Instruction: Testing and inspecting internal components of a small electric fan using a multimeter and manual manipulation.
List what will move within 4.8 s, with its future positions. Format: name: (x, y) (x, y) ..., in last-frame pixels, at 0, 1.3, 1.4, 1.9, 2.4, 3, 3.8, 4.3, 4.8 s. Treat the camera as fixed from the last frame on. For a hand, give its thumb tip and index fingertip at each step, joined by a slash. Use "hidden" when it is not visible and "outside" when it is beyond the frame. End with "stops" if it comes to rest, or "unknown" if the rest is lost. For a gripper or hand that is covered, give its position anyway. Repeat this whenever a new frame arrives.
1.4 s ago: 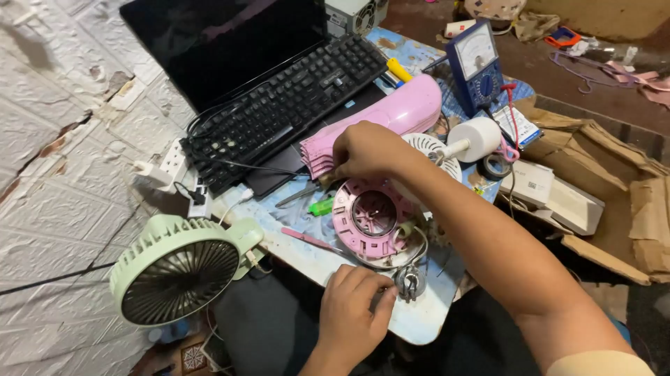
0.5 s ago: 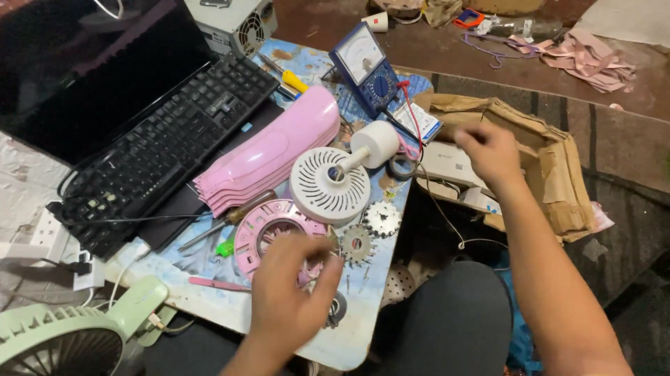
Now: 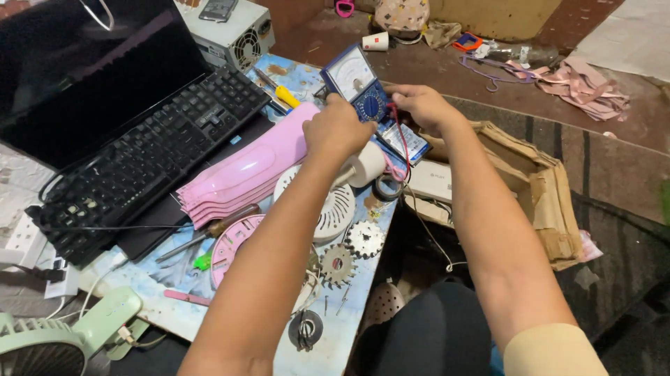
blue analog multimeter: (358, 86) (360, 92) (359, 92) (366, 93) (358, 84) (356, 82) (360, 87) (361, 102) (361, 102)
left hand: (376, 123)/(341, 110) (345, 139)/(338, 116) (346, 142)/(339, 118) (339, 105)/(351, 103) (371, 119)/(358, 111) (357, 107)/(360, 113) (416, 127)/(402, 135) (422, 306)/(427, 307) outside
right hand: (393, 97)/(380, 92) (387, 120)/(373, 100) (387, 119)/(375, 100) (449, 137)/(448, 137) (386, 103)/(380, 92) (379, 104)/(378, 92) (473, 172)/(465, 185) (405, 269)/(398, 251) (371, 246)/(374, 256)

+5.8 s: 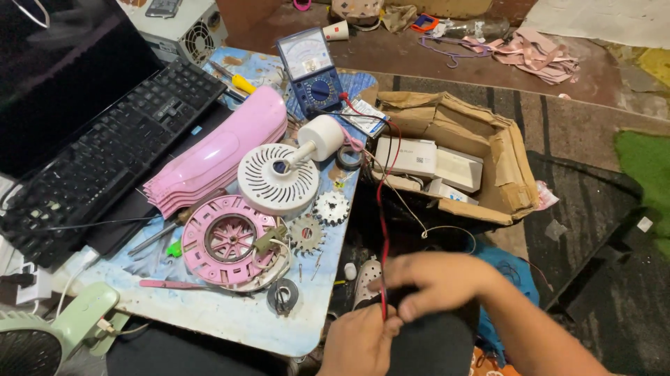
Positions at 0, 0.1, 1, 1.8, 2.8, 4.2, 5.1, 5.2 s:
gray test probe with red lead: (384, 315) (390, 323) (435, 295) (365, 267) (380, 257) (372, 274) stops
gray test probe with black lead: hidden hidden (454, 292) (450, 310) (436, 310) (427, 324) stops
left hand: (397, 320)/(390, 321) (403, 330)/(403, 333) (421, 323)/(418, 331) (386, 293)/(395, 289) (384, 304)/(371, 257) (375, 318)/(363, 275) stops
right hand: (402, 315)/(370, 289) (423, 339)/(378, 322) (445, 293)/(423, 274) (426, 309)/(438, 311) unknown

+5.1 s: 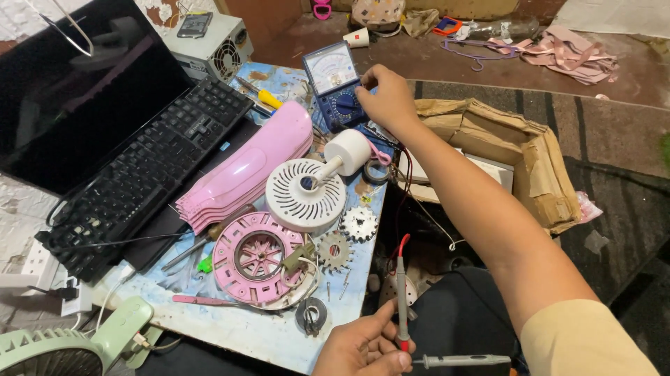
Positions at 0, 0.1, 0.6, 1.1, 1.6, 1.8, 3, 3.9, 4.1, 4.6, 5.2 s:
right hand: (357, 87)/(362, 87) (353, 94)/(359, 93) (348, 108)/(346, 102) (350, 98)/(353, 95) (353, 91)/(359, 92) (357, 88)/(361, 88) (358, 84)/(362, 90) (355, 84)/(368, 84) (361, 85)/(369, 81) (359, 87)/(362, 87) (359, 87)/(363, 89)

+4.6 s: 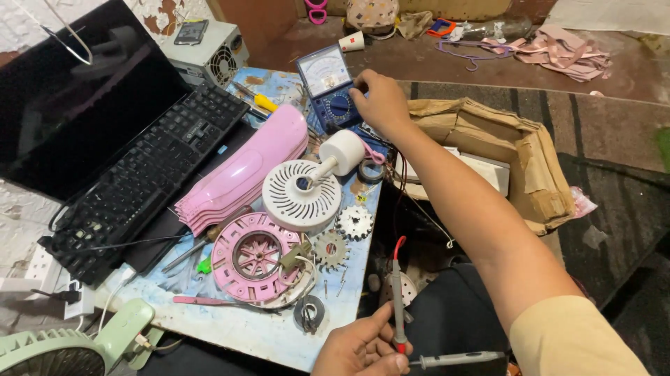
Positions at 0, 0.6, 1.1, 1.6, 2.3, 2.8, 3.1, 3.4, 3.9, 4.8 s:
right hand: (352, 89)/(355, 88) (352, 89)/(356, 90) (349, 88)/(356, 88) (355, 84)/(358, 87) (341, 107)/(339, 102) (341, 108)/(339, 103) (349, 87)/(354, 89) (347, 86)/(357, 90) stops

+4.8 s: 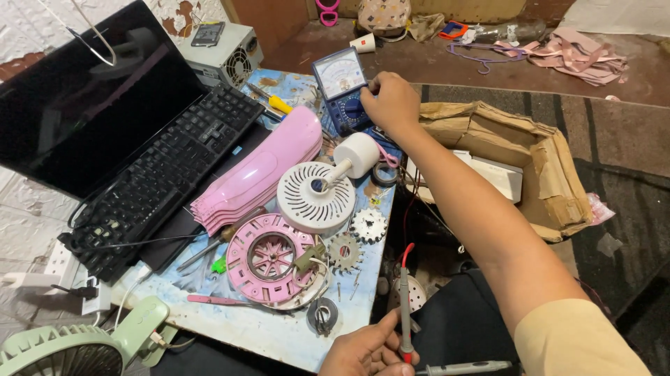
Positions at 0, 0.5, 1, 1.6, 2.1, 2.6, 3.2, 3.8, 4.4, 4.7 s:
gray test probe with red lead: (405, 314) (405, 314) (405, 316) (405, 316) (400, 307) (428, 322) outside outside outside outside
gray test probe with black lead: (465, 368) (465, 368) (464, 369) (464, 368) (465, 361) (495, 364) outside (378, 358) (368, 359) (367, 359)
left hand: (409, 368)/(397, 310) (409, 373)/(400, 312) (409, 371)/(402, 311) (411, 372)/(401, 312) (409, 360)/(389, 310) (428, 373)/(438, 335) outside (304, 368)/(304, 373) (304, 359)/(313, 344) (303, 358)/(311, 339)
right hand: (364, 89)/(372, 97) (365, 88)/(375, 99) (365, 89)/(374, 99) (365, 89)/(373, 98) (382, 95)/(396, 108) (458, 355)/(435, 338) outside/(404, 367) (338, 357)/(336, 343) (328, 351)/(327, 341) (328, 350)/(327, 339)

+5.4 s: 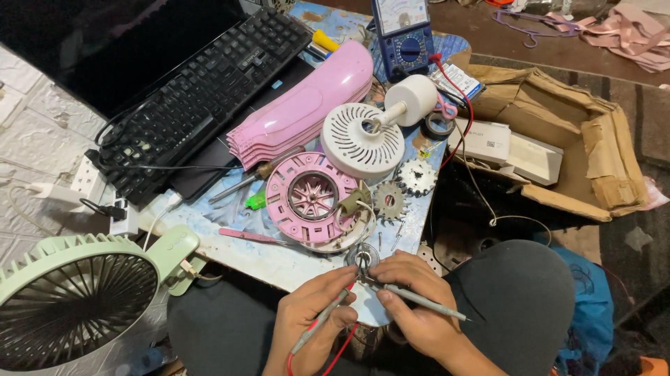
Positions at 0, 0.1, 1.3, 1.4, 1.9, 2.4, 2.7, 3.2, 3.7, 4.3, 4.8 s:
gray test probe with red lead: (319, 320) (319, 321) (318, 315) (318, 315) (320, 314) (319, 315) (310, 315) (309, 312) (311, 314) (311, 313) (311, 305)
gray test probe with black lead: (421, 301) (421, 301) (418, 300) (418, 300) (413, 301) (414, 301) (437, 295) (437, 295) (431, 296) (418, 301) (418, 300)
left hand: (356, 306)/(357, 273) (356, 310)/(357, 273) (356, 292)/(357, 273) (355, 293)/(357, 273) (357, 296)/(359, 272) (356, 296)/(358, 273) (347, 289)/(347, 265) (342, 288)/(347, 270) (348, 289)/(348, 266) (337, 302)/(357, 279) (341, 294)/(357, 269)
right hand: (381, 288)/(374, 279) (381, 288)/(374, 278) (378, 287)/(373, 276) (378, 286)/(372, 274) (373, 289)/(366, 276) (376, 287)/(368, 273) (397, 277)/(390, 269) (397, 279)/(389, 271) (391, 283)/(384, 270) (379, 290)/(372, 277) (379, 289)/(373, 276)

